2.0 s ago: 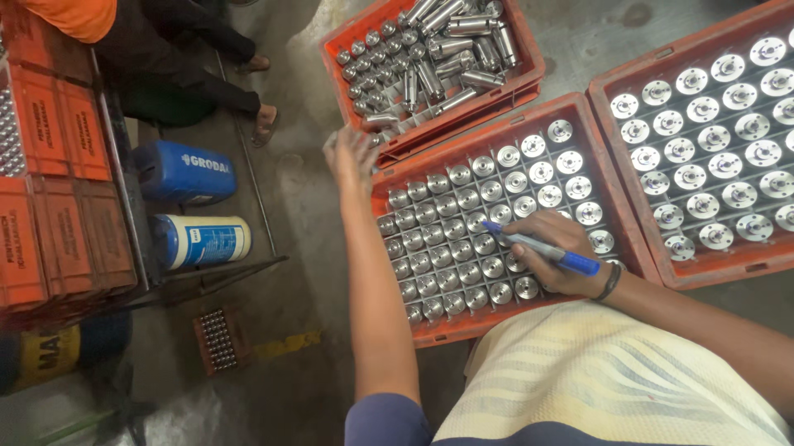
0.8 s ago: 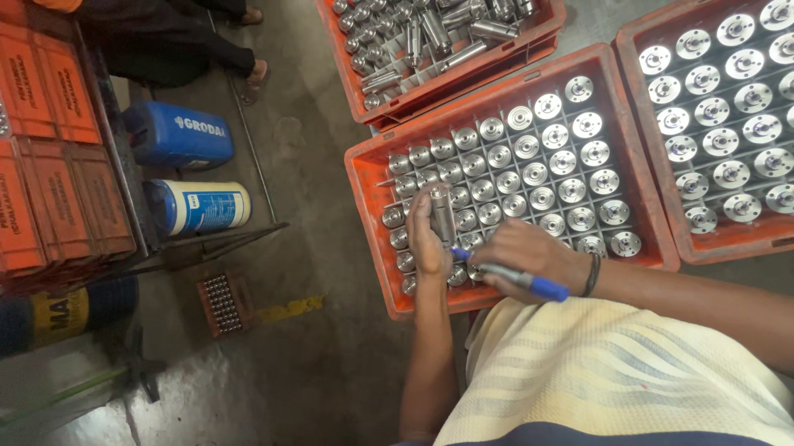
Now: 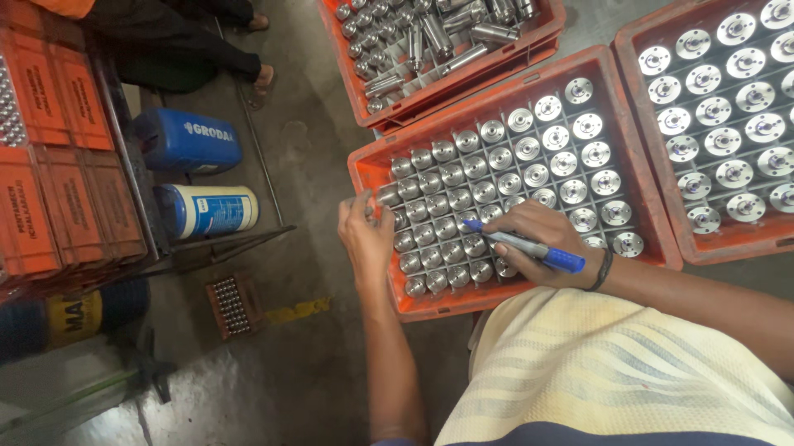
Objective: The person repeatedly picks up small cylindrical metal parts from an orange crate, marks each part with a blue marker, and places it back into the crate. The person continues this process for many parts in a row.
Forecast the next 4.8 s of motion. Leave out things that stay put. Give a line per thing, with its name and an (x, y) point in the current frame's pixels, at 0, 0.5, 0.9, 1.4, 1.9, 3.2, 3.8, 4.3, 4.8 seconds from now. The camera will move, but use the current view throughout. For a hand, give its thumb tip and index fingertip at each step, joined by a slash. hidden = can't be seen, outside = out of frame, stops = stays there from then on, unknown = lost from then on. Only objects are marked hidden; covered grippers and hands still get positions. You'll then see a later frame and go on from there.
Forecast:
blue marker: (524, 245) (530, 244) (509, 279) (512, 263) (598, 217) (692, 299) (743, 288) (759, 283) (723, 293)
cylindrical metal part: (398, 219) (363, 226) (446, 217) (421, 230) (415, 235) (411, 221) stops
cylindrical metal part: (615, 213) (615, 213) (615, 213) (615, 213) (615, 213) (615, 213) (615, 213) (606, 204) (604, 226)
left hand: (384, 209)/(371, 193) (343, 234)/(349, 204) (418, 197)/(450, 191) (405, 212)/(419, 199) (428, 232)/(414, 214) (588, 200)/(582, 191) (609, 234)/(587, 206) (602, 193)/(596, 169) (611, 198)/(597, 185)
right hand: (498, 248)/(489, 230) (499, 247)/(492, 232) (488, 266)/(478, 258) (489, 263)/(480, 249) (564, 212)/(556, 193) (661, 289)/(657, 270) (704, 270)/(701, 251) (713, 274)/(711, 253) (684, 287)/(682, 267)

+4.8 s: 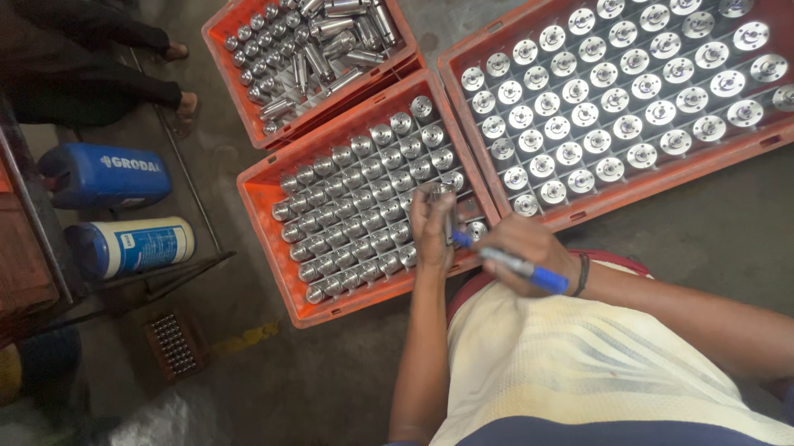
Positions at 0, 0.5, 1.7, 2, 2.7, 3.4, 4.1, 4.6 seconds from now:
blue marker: (511, 261) (538, 236) (507, 260) (530, 230) (515, 242) (534, 236) (500, 258) (512, 238)
cylindrical metal part: (447, 218) (465, 210) stops
cylindrical metal part: (431, 192) (431, 192) (440, 209) (430, 195) hidden hidden hidden hidden
cylindrical metal part: (453, 181) (453, 181) (453, 181) (453, 181) (450, 199) (447, 192) (454, 183) (454, 183)
cylindrical metal part: (422, 170) (422, 170) (422, 170) (422, 170) (422, 170) (422, 170) (421, 192) (439, 205)
left hand: (448, 194)/(442, 185) (461, 219)/(439, 202) (426, 189)/(437, 178) (441, 202)/(420, 179) (439, 178)/(460, 171) (462, 200)/(445, 175) (404, 165)/(428, 158) (435, 180)/(432, 160)
right hand: (489, 260)/(481, 244) (512, 230)/(506, 216) (485, 251)/(479, 237) (503, 225)/(499, 210) (488, 241)/(481, 229) (506, 229)/(502, 216) (480, 248)/(472, 236) (485, 238)/(477, 224)

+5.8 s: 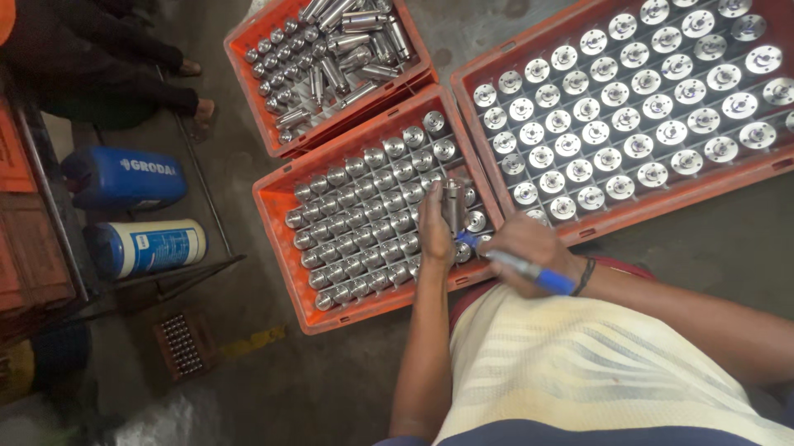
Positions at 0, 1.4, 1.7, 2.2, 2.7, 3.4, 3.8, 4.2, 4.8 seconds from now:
blue marker: (516, 264) (503, 248) (506, 255) (520, 236) (536, 235) (525, 239) (530, 242) (543, 233) (537, 228)
cylindrical metal part: (453, 207) (455, 172) stops
cylindrical metal part: (422, 160) (443, 199) (443, 207) (423, 165) hidden hidden hidden hidden hidden
cylindrical metal part: (444, 150) (444, 150) (444, 150) (444, 150) (415, 155) (451, 202) (439, 151) (445, 149) (445, 149)
left hand: (434, 182)/(458, 180) (430, 174)/(452, 169) (441, 181)/(441, 174) (439, 163)/(421, 148) (416, 156)/(409, 137) (449, 179)/(449, 163) (447, 160)/(432, 138) (433, 168)/(418, 148) (422, 136)/(395, 123)
right hand: (494, 251)/(487, 239) (480, 247)/(472, 234) (486, 244)/(478, 232) (495, 234)/(489, 218) (508, 233)/(502, 219) (496, 241)/(489, 226) (507, 236)/(500, 222) (520, 230)/(512, 212) (515, 226)/(508, 210)

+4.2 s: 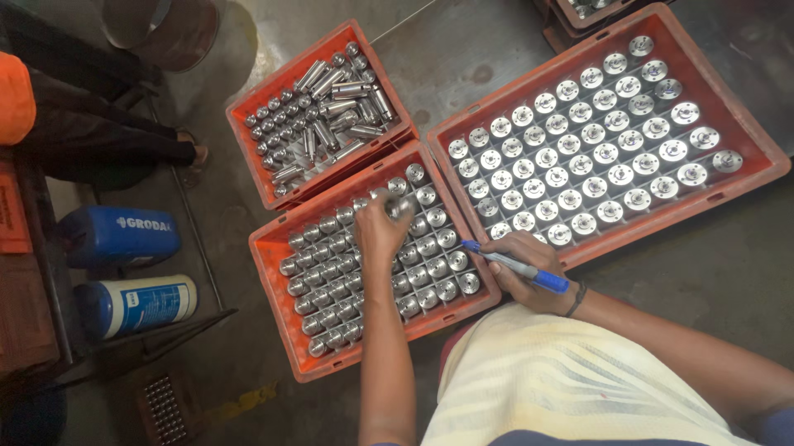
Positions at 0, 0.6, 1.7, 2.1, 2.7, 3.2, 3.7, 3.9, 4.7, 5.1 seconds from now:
blue marker: (515, 266) (509, 262) (498, 263) (501, 266) (491, 287) (503, 265) (514, 261) (511, 262) (493, 303) (520, 280)
cylindrical metal part: (416, 172) (416, 172) (416, 172) (415, 173) (440, 230) (424, 212) (416, 176) stops
cylindrical metal part: (447, 290) (447, 290) (447, 290) (447, 290) (447, 290) (447, 290) (447, 290) (446, 288) (432, 272) (439, 287)
left hand: (415, 214)/(402, 196) (404, 186)/(380, 176) (413, 198)/(390, 187) (429, 177)/(405, 166) (422, 208)/(442, 203) (426, 196)/(428, 194) (423, 259)/(414, 254) (458, 298)/(436, 282) (425, 249)/(424, 240) (446, 291)/(440, 274)
right hand: (495, 265)/(487, 249) (490, 261)/(482, 247) (476, 266)/(467, 253) (482, 265)/(475, 251) (475, 273)/(466, 261) (482, 264)/(474, 250) (493, 257)/(487, 243) (489, 259)/(482, 245) (473, 302)/(465, 288) (493, 280)/(487, 267)

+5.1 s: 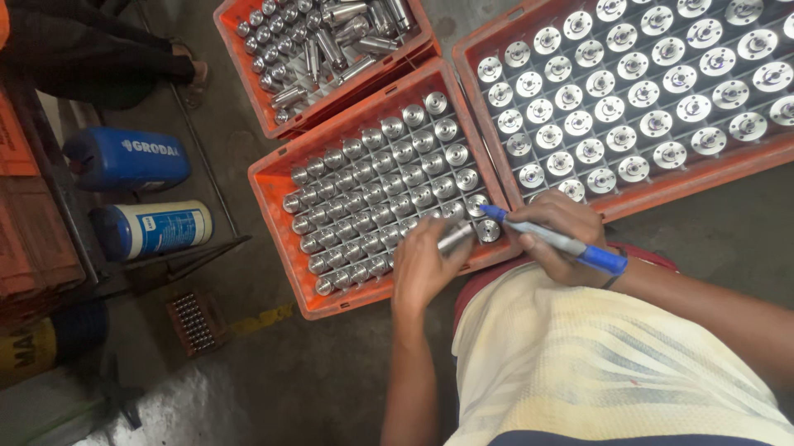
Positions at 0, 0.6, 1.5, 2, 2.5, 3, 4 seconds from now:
blue marker: (552, 238) (556, 239) (570, 236) (596, 196) (683, 191) (730, 220) (768, 226)
cylindrical metal part: (489, 230) (458, 225) (463, 228) (475, 233) hidden hidden hidden
cylindrical metal part: (538, 205) (538, 205) (538, 205) (538, 205) (543, 203) (561, 205) (595, 203)
left hand: (463, 241)/(457, 222) (463, 227)/(461, 207) (474, 219)/(468, 211) (486, 228)/(480, 213) (536, 208)/(536, 208) (570, 214)/(547, 184) (588, 182)/(571, 171)
right hand: (520, 235)/(515, 219) (520, 236)/(514, 223) (536, 235)/(527, 219) (563, 192)/(555, 177) (650, 190)/(636, 176) (687, 210)/(677, 193) (720, 227)/(707, 211)

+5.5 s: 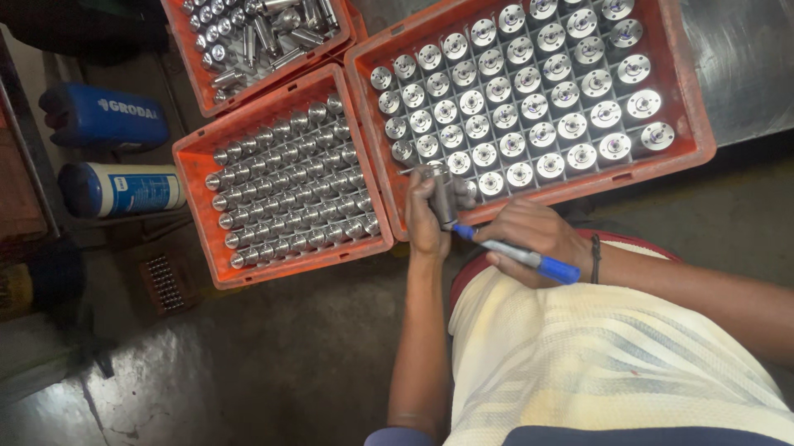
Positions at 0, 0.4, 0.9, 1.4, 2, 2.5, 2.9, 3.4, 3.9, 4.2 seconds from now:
blue marker: (516, 253) (537, 221) (552, 218) (526, 255) (536, 237) (562, 216) (542, 242) (568, 221) (589, 207) (594, 220)
cylindrical metal part: (442, 198) (417, 181) hidden hidden (413, 178) (413, 178) (413, 178) (413, 178) (413, 178) hidden
cylindrical metal part: (441, 197) (441, 197) (441, 197) (430, 185) (458, 190) hidden hidden hidden hidden hidden
cylindrical metal part: (434, 171) (434, 171) (434, 171) hidden hidden (438, 168) (464, 166) (483, 175) (464, 164) hidden
left hand: (430, 181)/(439, 168) (428, 183)/(408, 158) (434, 186)/(418, 162) (406, 166)/(429, 156) (455, 169)/(460, 153) (472, 172)/(444, 159) (452, 141)/(467, 131) (483, 151)/(484, 142) (493, 166)/(468, 149) (479, 153)/(475, 130)
right hand: (492, 246)/(484, 232) (508, 219)/(500, 202) (521, 213)/(515, 195) (505, 245)/(496, 228) (508, 238)/(502, 220) (531, 210)/(527, 189) (519, 228)/(514, 213) (531, 221)/(528, 202) (556, 199)/(554, 179) (555, 216)/(553, 197)

